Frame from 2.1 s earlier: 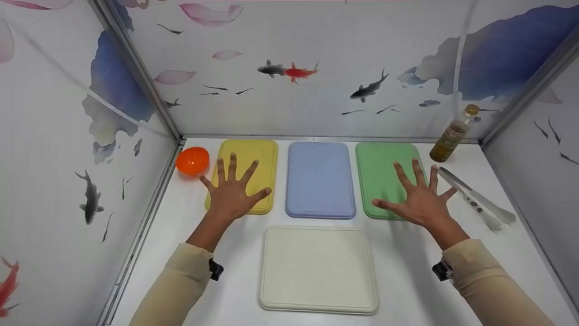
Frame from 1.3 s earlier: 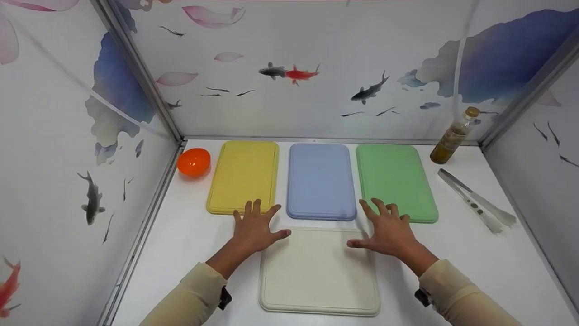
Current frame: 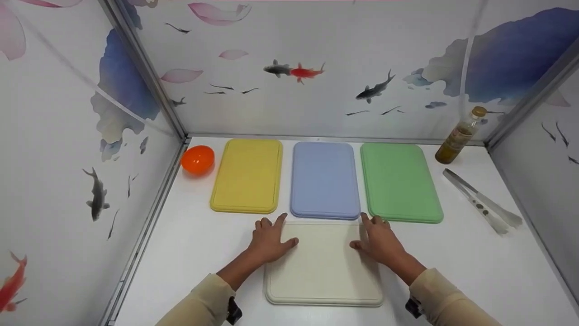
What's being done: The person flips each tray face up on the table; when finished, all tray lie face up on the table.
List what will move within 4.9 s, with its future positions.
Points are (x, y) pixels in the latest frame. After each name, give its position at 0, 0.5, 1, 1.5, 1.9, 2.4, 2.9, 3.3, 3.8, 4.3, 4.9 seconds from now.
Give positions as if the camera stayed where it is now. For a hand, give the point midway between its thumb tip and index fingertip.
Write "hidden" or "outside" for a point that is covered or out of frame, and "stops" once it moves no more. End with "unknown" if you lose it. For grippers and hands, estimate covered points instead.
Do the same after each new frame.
cream plastic tray: (324, 263) (323, 259) (321, 249) (320, 243) (321, 239) (325, 236) (329, 231) (332, 228) (338, 226) (339, 228) (343, 230)
left hand: (295, 226) (293, 219) (290, 202) (292, 189) (298, 183) (314, 179) (326, 174) (337, 172) (348, 172) (356, 172) (359, 173)
right hand: (360, 229) (361, 229) (359, 226) (355, 224) (352, 224) (348, 224) (343, 225) (341, 227) (338, 230) (337, 227) (358, 182)

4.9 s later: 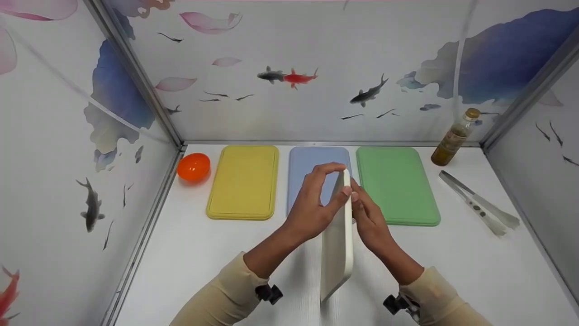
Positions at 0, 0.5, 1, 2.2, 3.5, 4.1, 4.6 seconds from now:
cream plastic tray: (337, 237) (343, 237) (343, 239) (347, 235) (333, 229) (327, 239) (325, 262)
left hand: (352, 179) (356, 187) (355, 198) (336, 218) (317, 207) (315, 214) (315, 240)
right hand: (353, 187) (356, 172) (351, 176) (370, 175) (372, 183) (368, 209) (363, 235)

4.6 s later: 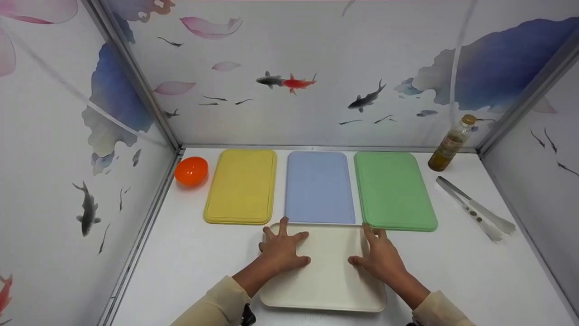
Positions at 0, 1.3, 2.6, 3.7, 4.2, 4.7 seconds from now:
yellow plastic tray: (242, 186) (242, 186) (242, 186) (242, 182) (237, 177) (239, 171)
left hand: (313, 245) (312, 252) (244, 202) (223, 192) (218, 187) (225, 181)
right hand: (361, 240) (355, 249) (294, 208) (268, 214) (265, 214) (263, 213)

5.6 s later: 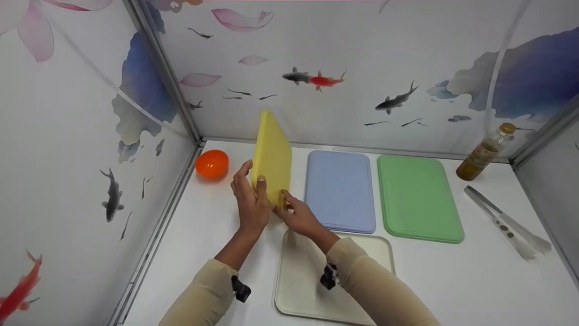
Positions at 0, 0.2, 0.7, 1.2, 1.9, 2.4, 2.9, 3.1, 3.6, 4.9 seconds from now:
yellow plastic tray: (272, 161) (275, 160) (285, 157) (290, 159) (292, 159) (293, 157) (288, 154) (285, 152) (275, 152) (263, 180)
left hand: (263, 170) (267, 170) (273, 166) (276, 170) (294, 185) (292, 184) (288, 182) (286, 181) (276, 180) (256, 191)
right hand: (283, 198) (280, 188) (282, 163) (283, 161) (289, 162) (296, 161) (295, 162) (293, 161) (285, 167) (283, 202)

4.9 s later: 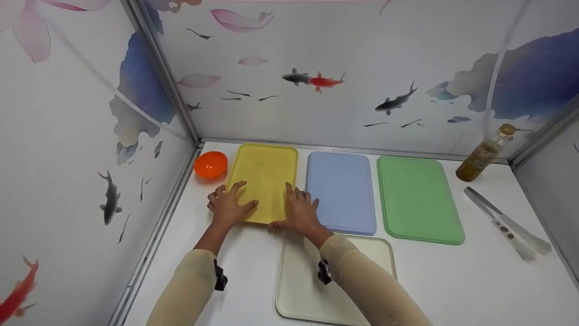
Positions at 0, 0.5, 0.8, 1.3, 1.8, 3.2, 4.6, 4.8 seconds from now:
blue plastic tray: (340, 192) (340, 192) (340, 192) (340, 192) (340, 192) (339, 190) (341, 174) (341, 171)
left hand: (256, 193) (257, 202) (259, 205) (259, 205) (268, 194) (316, 203) (330, 179) (333, 177)
right hand: (282, 204) (279, 210) (277, 213) (278, 215) (319, 203) (364, 210) (361, 197) (359, 196)

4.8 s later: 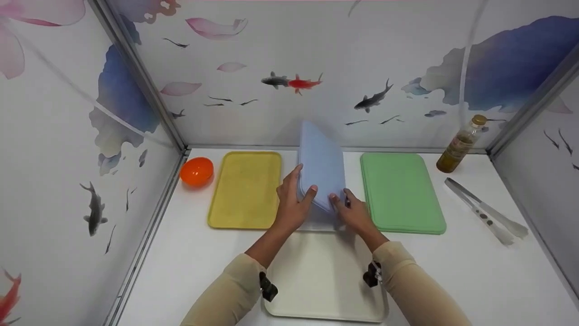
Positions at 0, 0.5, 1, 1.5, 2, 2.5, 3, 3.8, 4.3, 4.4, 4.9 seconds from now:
blue plastic tray: (322, 169) (323, 165) (323, 162) (323, 161) (328, 162) (333, 162) (335, 161) (333, 162) (327, 156) (326, 156) (323, 161)
left hand: (314, 176) (326, 174) (336, 177) (339, 178) (337, 178) (332, 172) (338, 189) (336, 190) (329, 186) (327, 185) (320, 181)
right hand: (343, 193) (339, 189) (336, 187) (335, 187) (338, 158) (336, 156) (340, 157) (352, 155) (352, 153) (350, 156) (344, 179)

